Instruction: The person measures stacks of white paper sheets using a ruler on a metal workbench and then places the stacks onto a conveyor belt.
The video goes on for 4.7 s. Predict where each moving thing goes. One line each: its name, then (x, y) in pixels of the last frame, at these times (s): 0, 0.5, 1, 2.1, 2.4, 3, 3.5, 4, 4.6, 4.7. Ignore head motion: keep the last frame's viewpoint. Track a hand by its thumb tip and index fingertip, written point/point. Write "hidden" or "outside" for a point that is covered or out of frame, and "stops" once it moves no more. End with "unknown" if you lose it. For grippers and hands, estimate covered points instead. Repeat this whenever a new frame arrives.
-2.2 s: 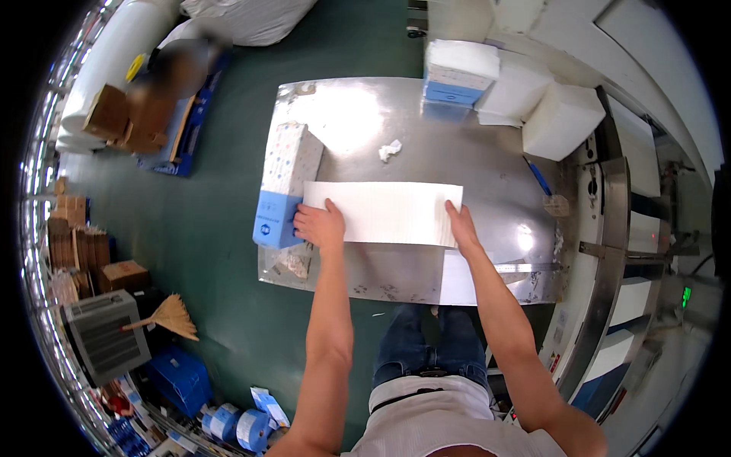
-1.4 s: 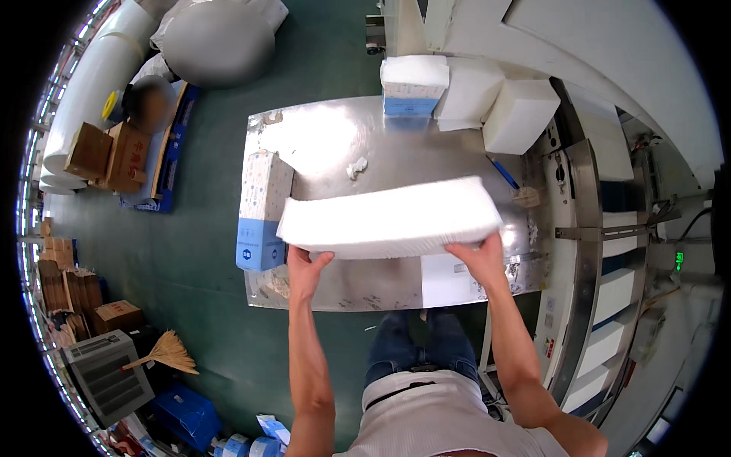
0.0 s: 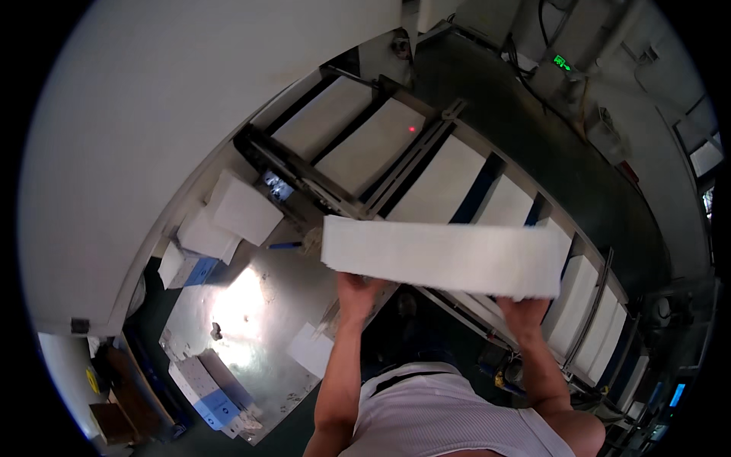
long stack of white paper sheets: (441, 257) (501, 118) (523, 92) (521, 155) (543, 169) (543, 169) hidden hidden hidden hidden
long stack of white paper sheets: hidden hidden hidden hidden hidden (397, 76) (397, 76) (444, 105) (478, 171) (464, 190)
left hand: (383, 272)/(356, 249) (444, 225)/(413, 212) (421, 210)/(412, 211) (427, 246)/(416, 243) (413, 228)/(392, 224) (413, 214)/(384, 210) (411, 208)/(382, 205) (401, 201)/(373, 212) (444, 230)/(414, 232) (454, 236)/(419, 239)
right hand: (490, 288)/(517, 257) (517, 182)/(525, 151) (476, 162)/(472, 141) (457, 174)/(460, 163) (441, 162)/(443, 146) (431, 151)/(436, 133) (424, 151)/(427, 132) (427, 150)/(439, 133) (497, 200)/(508, 193) (513, 199)/(520, 192)

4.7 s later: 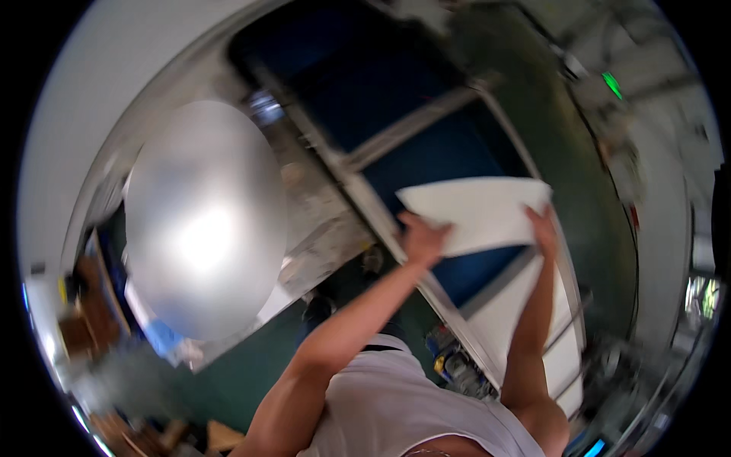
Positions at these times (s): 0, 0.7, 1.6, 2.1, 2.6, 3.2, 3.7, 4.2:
long stack of white paper sheets: (477, 214) (146, 320) (160, 293) (172, 290) (175, 289) (182, 298) (189, 295) (212, 273)
square white paper sheet: hidden hidden (219, 272) (234, 260) (261, 233) (250, 238) stops
left hand: (445, 226)/(407, 214) (184, 299)/(172, 296) (221, 293)/(218, 274) (220, 293)/(219, 276) (219, 291)/(218, 274) (170, 302)/(159, 312) (174, 292)/(172, 306) (183, 298)/(180, 286)
right hand: (521, 209)/(531, 204) (221, 274)/(232, 241) (229, 281)/(233, 272) (253, 258)/(257, 258) (289, 224)/(295, 217) (215, 275)/(227, 264) (214, 280)/(228, 260) (257, 270)/(277, 222)

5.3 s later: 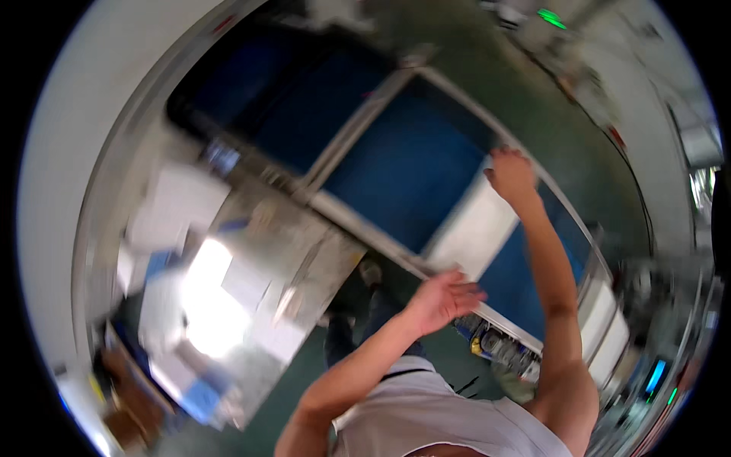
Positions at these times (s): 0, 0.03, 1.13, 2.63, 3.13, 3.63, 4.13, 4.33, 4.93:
steel ruler: hidden hidden (297, 252) (254, 277) stops
square white paper sheet: (249, 280) (249, 280) (237, 291) (242, 290) stops
left hand: (454, 264)/(469, 268) (446, 278)/(459, 276) (259, 307)/(245, 294) (274, 305)/(255, 293) stops
right hand: (489, 170)/(494, 158) (472, 181)/(475, 169) (306, 261)/(305, 253) (264, 268)/(256, 264) (264, 268)/(257, 264) (263, 268)/(256, 265) (262, 268)/(259, 266) (262, 268)/(260, 267) (266, 272)/(259, 265)

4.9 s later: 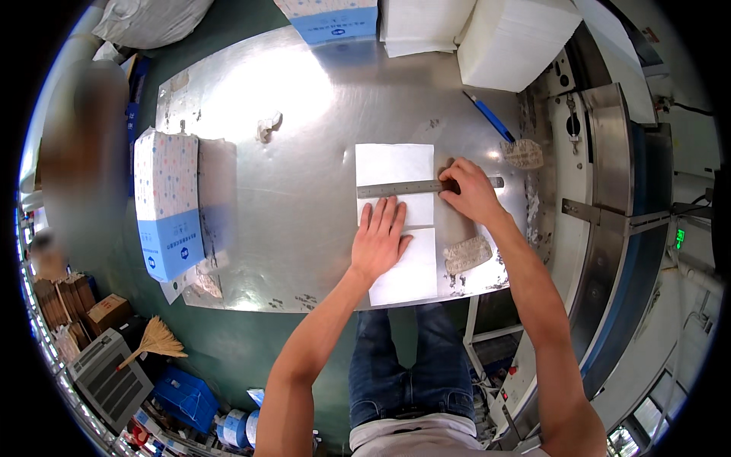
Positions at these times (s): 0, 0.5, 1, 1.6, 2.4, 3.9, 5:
steel ruler: (429, 186) (429, 188) (427, 188) (428, 192) (494, 208) stops
square white paper sheet: (395, 184) (395, 185) (395, 182) (400, 182) (380, 195) (316, 127) (316, 127)
left hand: (409, 237)/(402, 205) (409, 237)/(401, 205) (408, 237)/(401, 204) (403, 236)/(398, 205) (360, 212)/(355, 205) (258, 128)/(249, 134) (442, 279)/(438, 273)
right hand: (446, 196)/(445, 181) (444, 198)/(445, 183) (443, 197)/(443, 184) (441, 196)/(439, 189) (479, 229)/(490, 210) (472, 332)/(462, 327) (619, 303)/(615, 296)

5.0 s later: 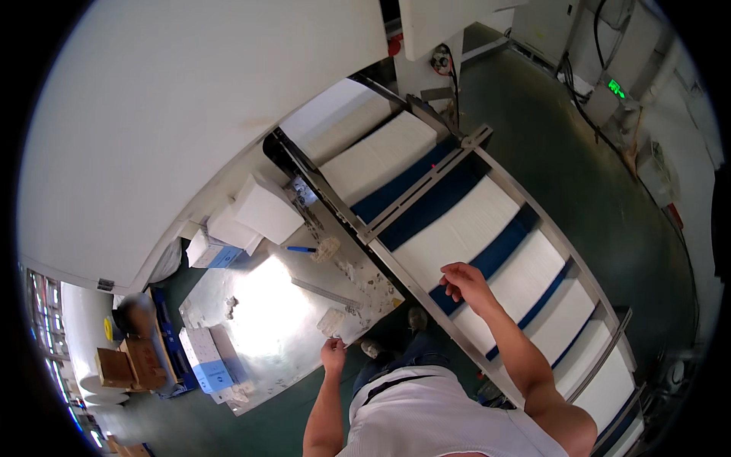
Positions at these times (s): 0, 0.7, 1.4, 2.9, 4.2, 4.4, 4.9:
long stack of white paper sheets: hidden hidden hidden (393, 167) (484, 274) (398, 292) (269, 333)
left hand: (343, 342)/(342, 341) (400, 292)/(398, 287) (429, 273)/(418, 260) (418, 233)/(389, 231) (446, 279)/(430, 265) (349, 304)/(338, 288) (250, 351)/(248, 348)
right hand: (449, 273)/(444, 272) (477, 224)/(471, 224) (488, 200)/(484, 202) (450, 177)/(455, 162) (540, 263)/(549, 246) (468, 275)/(487, 235) (277, 309)/(286, 286)

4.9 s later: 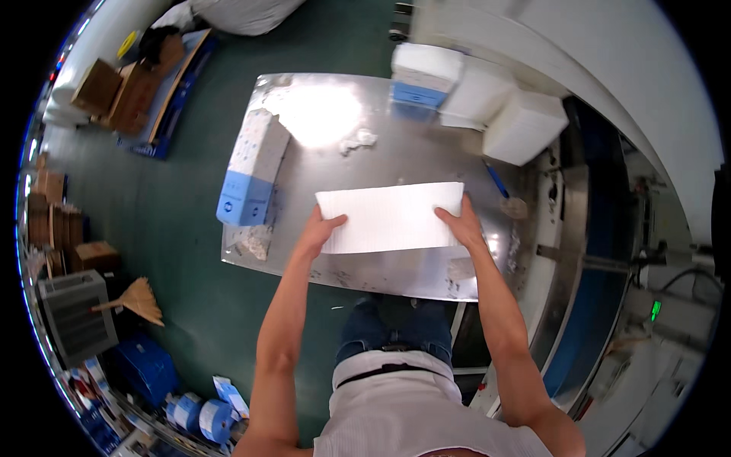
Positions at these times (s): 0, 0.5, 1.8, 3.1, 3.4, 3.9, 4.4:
long stack of white paper sheets: (391, 217) (390, 211) (394, 211) (391, 269) (390, 270) (391, 271) (508, 290)
folded white paper sheet: hidden hidden (340, 200) (371, 197) stops
left hand: (346, 216)/(334, 204) (321, 209)/(326, 207) (339, 217)/(341, 207) (326, 265)/(300, 259) (330, 267)/(313, 263) (346, 266)/(336, 258) (450, 291)/(437, 256)
right hand: (439, 210)/(459, 194) (443, 206)/(460, 195) (451, 205)/(460, 195) (447, 271)/(467, 261) (446, 272)/(464, 261) (435, 275)/(451, 262) (542, 312)/(562, 293)

